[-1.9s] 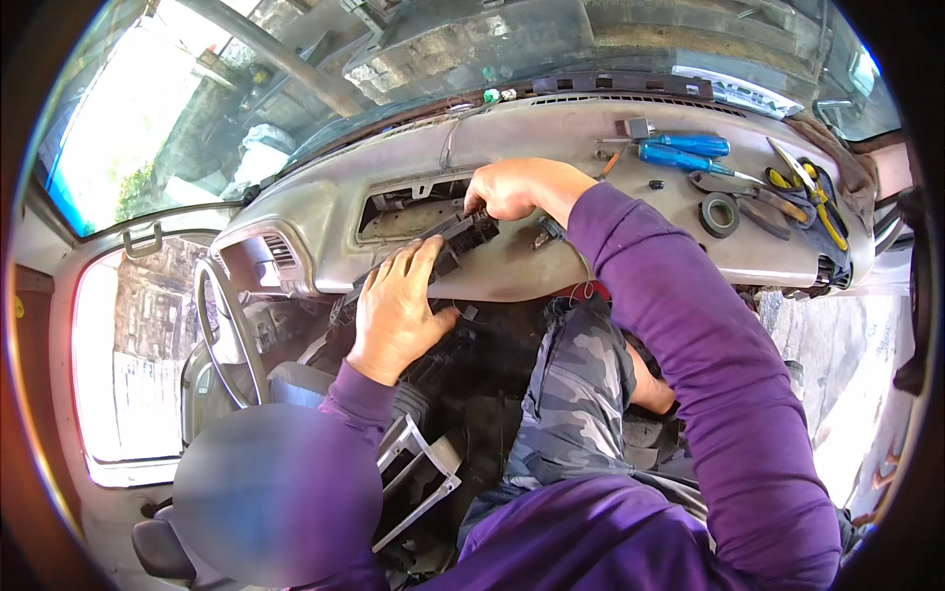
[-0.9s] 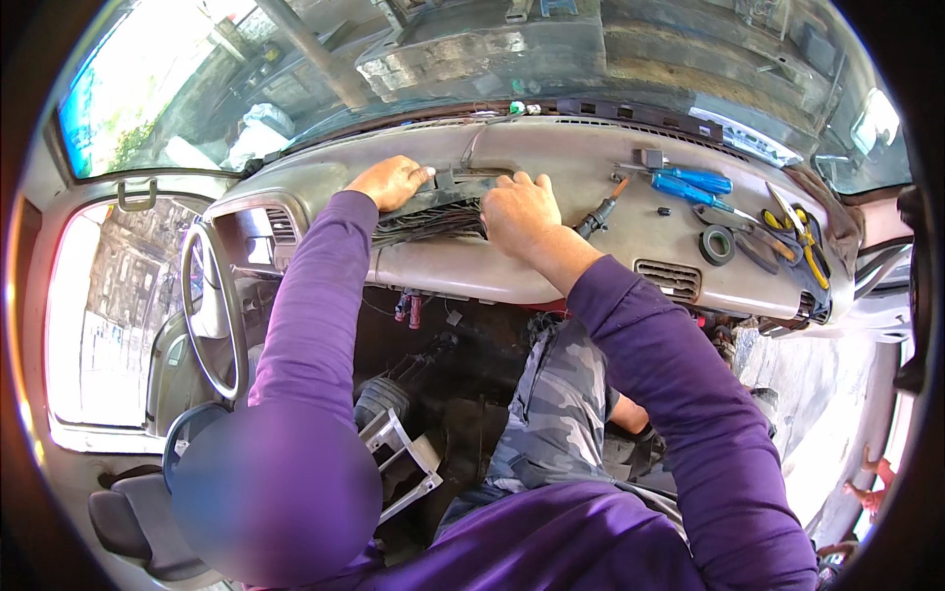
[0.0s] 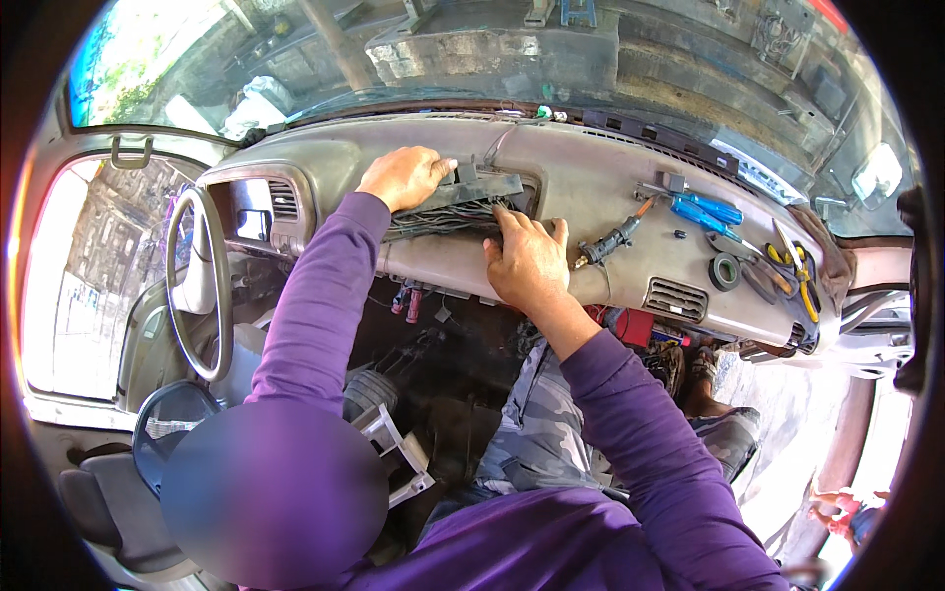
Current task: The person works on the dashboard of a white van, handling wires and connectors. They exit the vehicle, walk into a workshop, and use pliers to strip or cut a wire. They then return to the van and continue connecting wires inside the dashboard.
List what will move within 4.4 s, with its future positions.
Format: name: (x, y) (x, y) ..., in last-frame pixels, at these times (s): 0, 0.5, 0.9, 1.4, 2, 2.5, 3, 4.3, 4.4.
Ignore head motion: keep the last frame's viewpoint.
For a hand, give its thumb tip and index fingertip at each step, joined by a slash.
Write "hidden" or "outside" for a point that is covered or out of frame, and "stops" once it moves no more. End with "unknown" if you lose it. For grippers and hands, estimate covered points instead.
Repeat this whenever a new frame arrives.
left hand: (455, 160)/(430, 173) (454, 164)/(427, 176) (449, 164)/(423, 175) (451, 163)/(427, 174) (468, 179)/(441, 179) (467, 176)/(442, 176) (469, 177)/(444, 177) (476, 176)/(441, 190) (476, 176)/(441, 190)
right hand: (486, 242)/(500, 213) (473, 249)/(494, 213) (475, 248)/(492, 212) (501, 214)/(514, 211) (509, 219)/(516, 207) (512, 222)/(516, 210) (512, 221)/(520, 210) (511, 204)/(538, 200) (509, 204)/(538, 199)

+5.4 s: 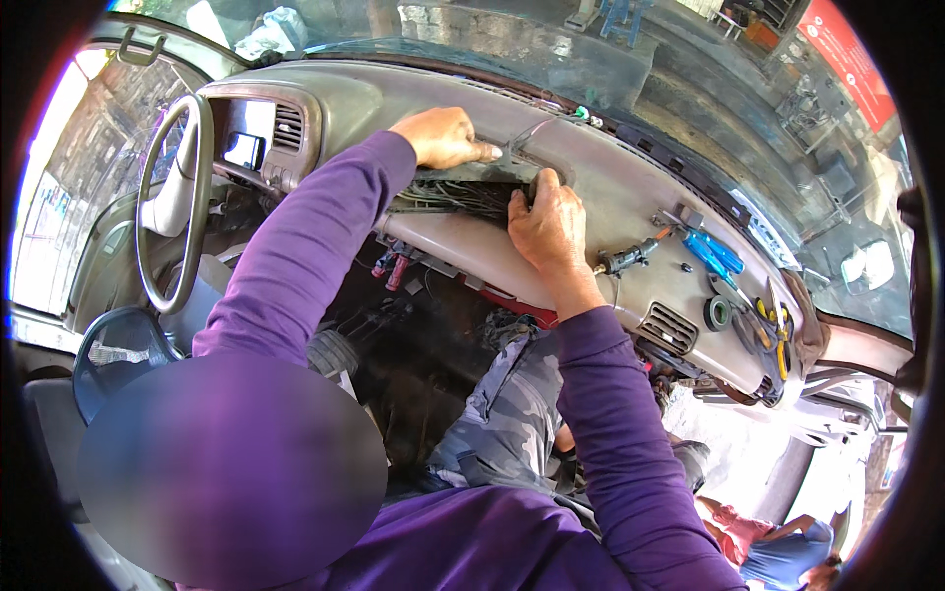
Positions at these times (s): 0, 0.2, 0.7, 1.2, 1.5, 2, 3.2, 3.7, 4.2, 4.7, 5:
black fuse box with wire bundle: (464, 186) (462, 185) (475, 180) (456, 160) stops
black wired relay socket: hidden hidden hidden (521, 210) (532, 204) (518, 228) (497, 222) (488, 207) (482, 202) (481, 215) (475, 209)
small black relay: hidden hidden hidden (551, 191) (554, 189) (561, 428) (560, 418) stops
left hand: (499, 156)/(452, 155) (499, 155)/(451, 156) (494, 151)/(449, 148) (520, 225)/(517, 188) (545, 217)/(532, 202) (519, 242)/(530, 217) (507, 234)/(500, 206) (487, 189)/(486, 184) (479, 181)/(484, 183) (484, 210)/(474, 189) (472, 190)/(475, 192)
right hand: (518, 196)/(537, 193) (517, 196)/(536, 197) (535, 192)/(557, 176) (546, 198)/(558, 188) (547, 203)/(558, 193) (558, 436)/(561, 417) (552, 425)/(556, 413) stops

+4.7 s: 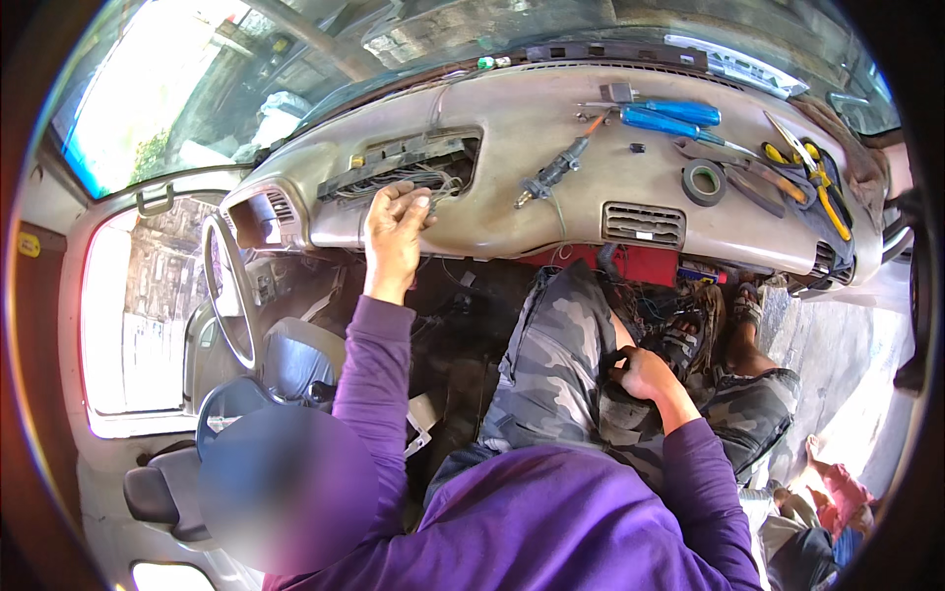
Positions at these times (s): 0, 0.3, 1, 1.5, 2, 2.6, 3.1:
black wired relay socket: (424, 201) (422, 199) (475, 194) (470, 185) (463, 179) (443, 176) hidden
small black relay: (620, 363) (621, 361) (646, 367) (643, 376) (639, 382) (638, 383) hidden
left hand: (423, 196)/(413, 183) (411, 185)/(419, 184) (464, 207)/(466, 174) (465, 204)/(460, 170) (460, 196)/(456, 171) (440, 218)/(415, 164) (567, 323)/(574, 309)
right hand: (614, 373)/(615, 359) (615, 371)/(619, 357) (637, 378)/(647, 357) (637, 389)/(647, 367) (635, 396)/(644, 373) (634, 397)/(643, 377) (712, 428)/(727, 409)

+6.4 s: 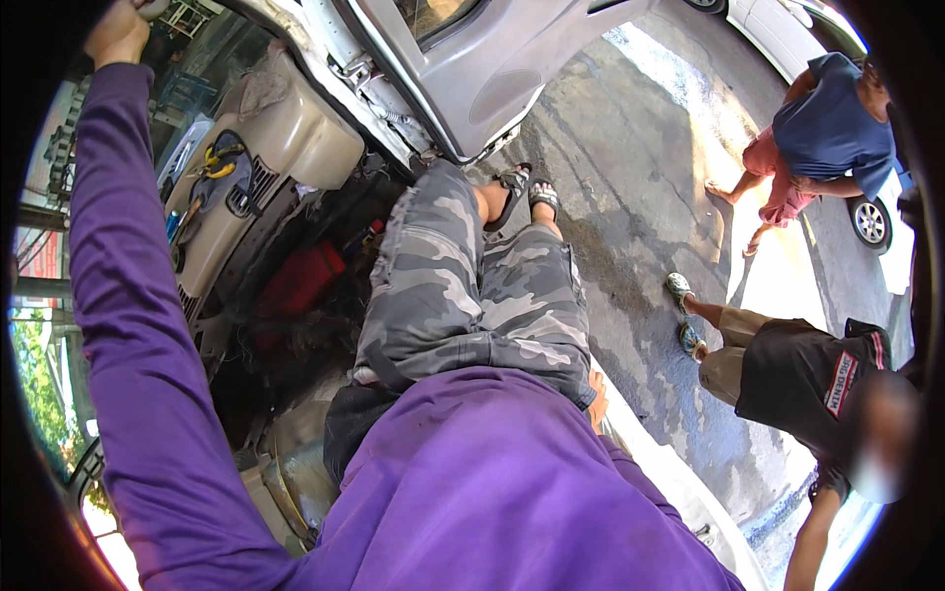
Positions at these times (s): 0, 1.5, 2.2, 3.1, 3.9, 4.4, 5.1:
small black relay: hidden (630, 230) (708, 223) hidden hidden hidden hidden
right hand: (619, 408)/(629, 406) (626, 232)/(630, 234) (702, 219)/(701, 225) (735, 84)/(736, 88) (637, 10)/(638, 13) outside outside

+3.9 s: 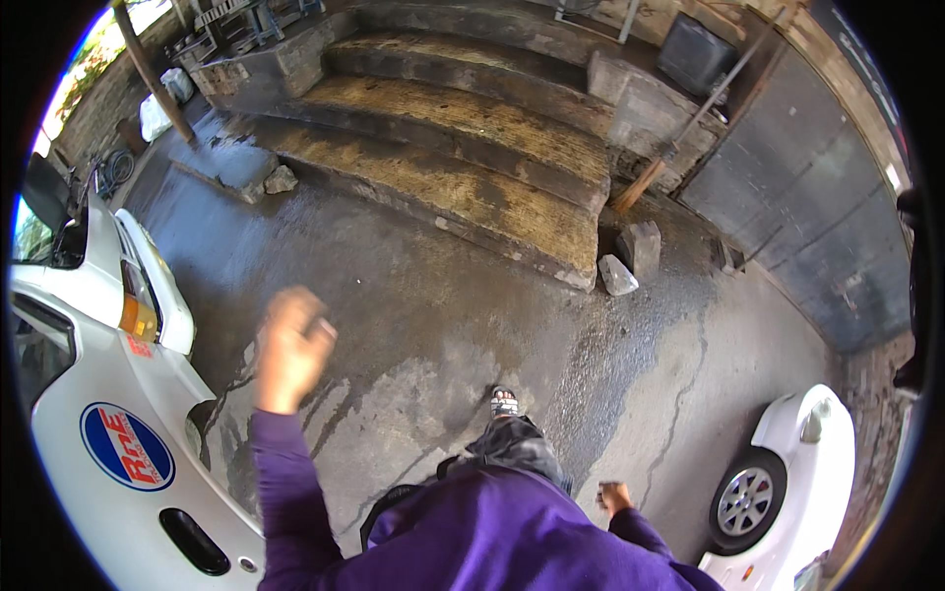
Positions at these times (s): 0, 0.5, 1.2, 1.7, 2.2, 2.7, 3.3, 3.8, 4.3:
left hand: (318, 333)/(307, 310) (335, 283)/(330, 272) (357, 193)/(356, 194) (299, 89)/(294, 91) (336, 47)/(336, 49) (320, 30)/(320, 34) (337, 3)/(338, 7) outside outside
right hand: (596, 484)/(593, 486) (541, 244)/(545, 247) (496, 190)/(500, 194) (445, 73)/(451, 80) (451, 33)/(454, 36) (450, 35)/(454, 42) outside outside outside

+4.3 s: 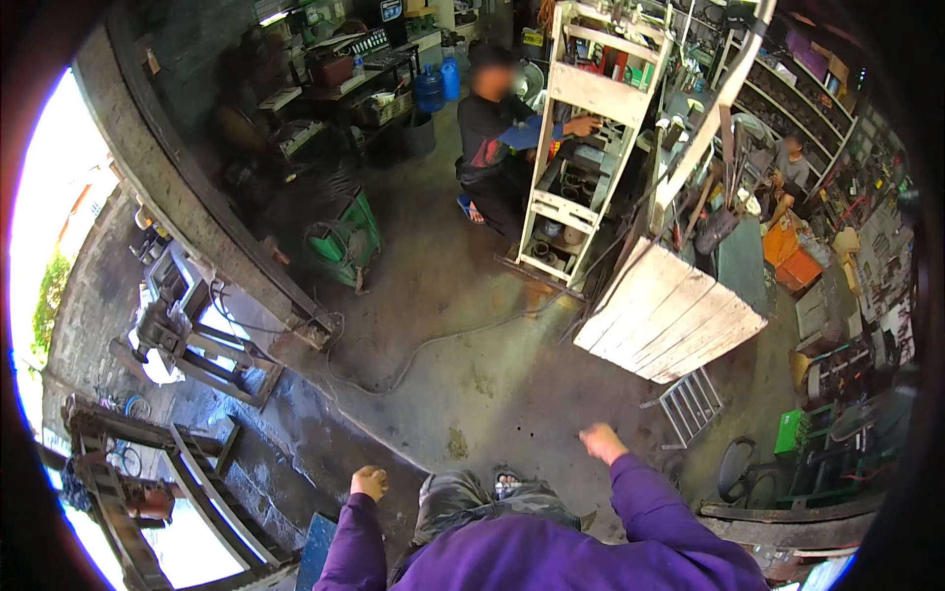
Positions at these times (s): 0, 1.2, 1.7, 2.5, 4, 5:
small black relay: hidden hidden (402, 157) hidden (494, 50) (531, 38)
left hand: (381, 471)/(383, 472) (352, 179)/(351, 178) (362, 105)/(362, 108) (391, 79)/(390, 81) (461, 47)/(462, 49) (533, 44)/(534, 47)
right hand: (577, 441)/(583, 440) (445, 213)/(447, 214) (396, 155)/(398, 163) (461, 137)/(463, 140) (491, 48)/(494, 52) (531, 36)/(533, 40)

